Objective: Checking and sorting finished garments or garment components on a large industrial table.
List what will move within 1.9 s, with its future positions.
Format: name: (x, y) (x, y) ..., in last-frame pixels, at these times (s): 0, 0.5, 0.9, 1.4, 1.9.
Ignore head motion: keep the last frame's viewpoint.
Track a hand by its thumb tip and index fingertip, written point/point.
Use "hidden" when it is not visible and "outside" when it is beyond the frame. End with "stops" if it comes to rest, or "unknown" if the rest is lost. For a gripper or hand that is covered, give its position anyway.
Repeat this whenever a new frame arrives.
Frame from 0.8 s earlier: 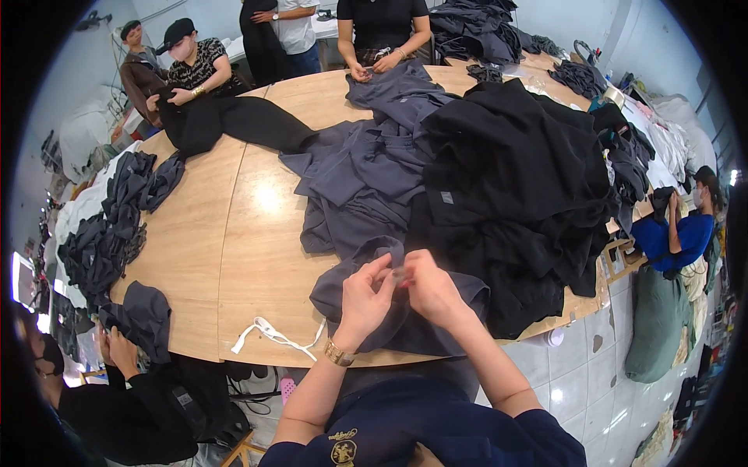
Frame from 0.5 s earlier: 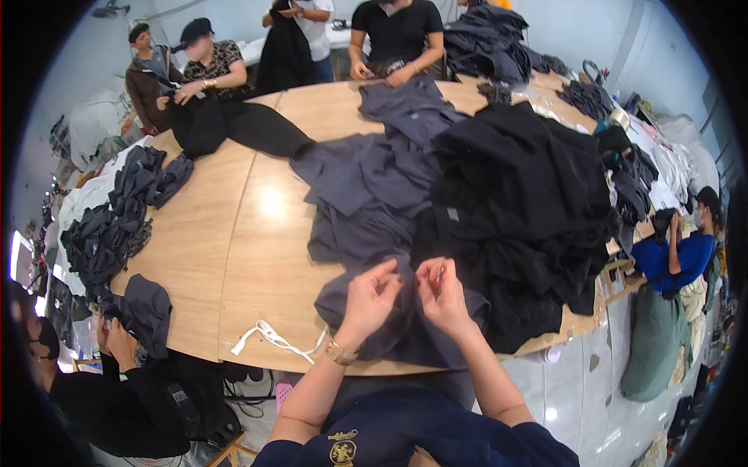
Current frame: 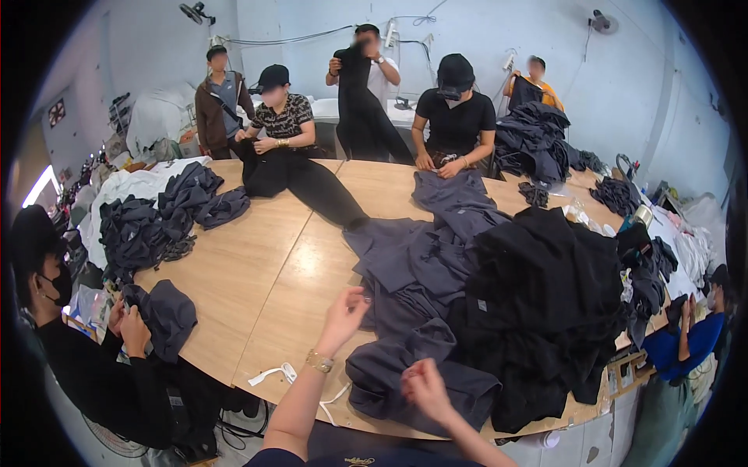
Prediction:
small red thread snips: (393, 359) (346, 360) (392, 361) (454, 358) (456, 365)
left hand: (364, 304)/(360, 292) (314, 396)/(306, 391) (336, 367)/(330, 360) (355, 379)/(349, 372) (353, 373)/(347, 365)
right hand: (408, 374)/(410, 374) (342, 367)/(344, 371) (402, 368)/(416, 366) (438, 369)/(456, 362) (439, 371)/(454, 368)

